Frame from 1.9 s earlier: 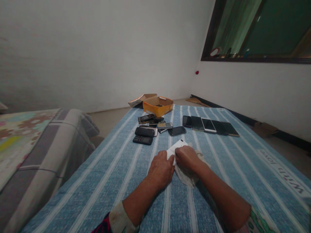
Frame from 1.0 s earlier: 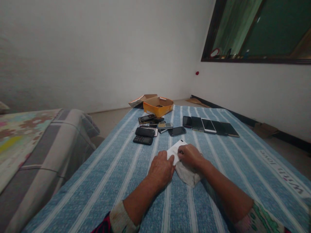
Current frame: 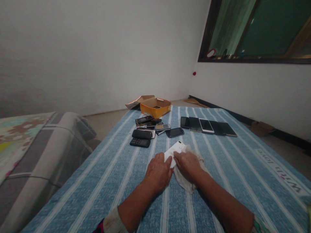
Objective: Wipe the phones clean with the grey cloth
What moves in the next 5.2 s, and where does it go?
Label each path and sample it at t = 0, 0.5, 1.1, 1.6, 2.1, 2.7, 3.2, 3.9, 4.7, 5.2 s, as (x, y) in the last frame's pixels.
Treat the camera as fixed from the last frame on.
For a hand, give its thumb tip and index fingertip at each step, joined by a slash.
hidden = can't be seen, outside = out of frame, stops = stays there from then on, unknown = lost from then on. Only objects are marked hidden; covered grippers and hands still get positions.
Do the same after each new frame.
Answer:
grey cloth: (185, 179) (185, 179) (185, 179) (189, 180) (185, 165) (188, 162) (171, 156) (189, 166) (203, 158) (203, 158)
right hand: (175, 157)/(176, 157) (176, 158)/(174, 155) (177, 165)/(175, 164) (190, 170)/(188, 165) (190, 160)/(186, 154) (196, 157)/(189, 146) (177, 163)/(169, 156) (180, 150)/(183, 143) (176, 156)/(173, 152) (178, 158)/(176, 154)

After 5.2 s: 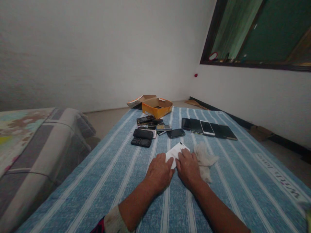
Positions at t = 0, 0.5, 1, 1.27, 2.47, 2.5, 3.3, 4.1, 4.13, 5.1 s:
grey cloth: (204, 161) (204, 161) (204, 161) (204, 161) (204, 161) (204, 161) (204, 161) (204, 161) (204, 161) (189, 154)
right hand: (179, 159)/(177, 155) (182, 160)/(179, 161) (179, 159)/(179, 161) (178, 159)/(180, 160) (173, 153)/(172, 154) (173, 153)/(172, 154) (180, 156)/(181, 160) (182, 157)/(183, 159) (182, 157)/(183, 159) (193, 157)/(187, 152)

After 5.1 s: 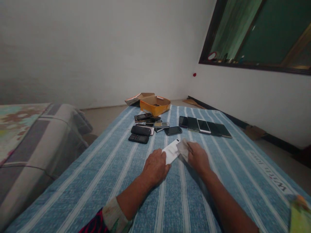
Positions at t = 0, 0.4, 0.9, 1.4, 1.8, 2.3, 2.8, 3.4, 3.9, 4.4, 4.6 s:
grey cloth: (184, 150) (181, 146) (180, 149) (173, 145) (177, 146) (175, 145) (186, 145) (186, 143) (178, 141) (177, 143) (179, 141)
white smartphone: (171, 151) (169, 154) (168, 155) (171, 151) (168, 153) (171, 150) (170, 154) (169, 153) (168, 156) stops
left hand: (168, 164)/(165, 159) (167, 164)/(166, 154) (167, 163)/(166, 153) (166, 162)/(166, 151) (166, 162)/(166, 150) (165, 162)/(166, 149) (166, 163)/(165, 153) (166, 162)/(165, 149) stops
right hand: (188, 153)/(183, 148) (176, 159)/(169, 155) (174, 160)/(168, 159) (167, 159)/(162, 159) (170, 158)/(164, 157) (167, 157)/(162, 157) (175, 155)/(170, 149) (175, 153)/(170, 148) (169, 152)/(164, 151) (168, 154)/(163, 152) (170, 151)/(164, 151)

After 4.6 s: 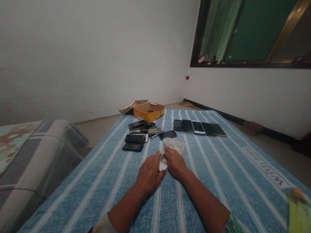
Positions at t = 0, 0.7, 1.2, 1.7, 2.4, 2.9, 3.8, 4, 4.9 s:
grey cloth: (173, 146) (175, 148) (171, 150) (170, 146) (176, 143) (174, 147) (165, 153) (168, 151) (164, 149)
white smartphone: (164, 162) (164, 162) (162, 163) (163, 163) (164, 162) (163, 163) hidden hidden (168, 156)
left hand: (161, 170)/(160, 153) (162, 170)/(161, 153) (161, 169)/(161, 153) (161, 170)/(161, 153) (162, 170)/(159, 153) (161, 170)/(160, 153) (163, 170)/(161, 164) stops
right hand: (166, 157)/(160, 157) (168, 159)/(162, 157) (166, 162)/(158, 159) (164, 159)/(157, 156) (168, 151)/(164, 150) (164, 159)/(160, 156) (167, 160)/(164, 155) (167, 160)/(165, 159) (163, 162)/(158, 161)

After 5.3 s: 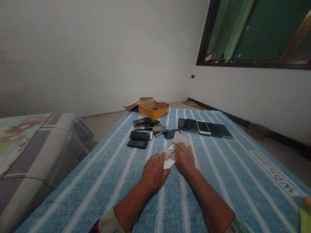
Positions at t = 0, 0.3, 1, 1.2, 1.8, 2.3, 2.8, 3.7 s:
grey cloth: (178, 144) (170, 144) (173, 141) (174, 141) (169, 146) (166, 148) (167, 150) (166, 155)
white smartphone: (170, 161) (167, 162) (169, 160) (168, 161) (176, 151) (177, 150) (178, 150) (174, 149)
right hand: (175, 152)/(171, 148) (167, 156)/(163, 149) (173, 147)/(171, 144) (173, 150)/(171, 144) (169, 158)/(165, 151) (166, 161)/(161, 157) (172, 158)/(171, 156) (171, 156)/(170, 157)

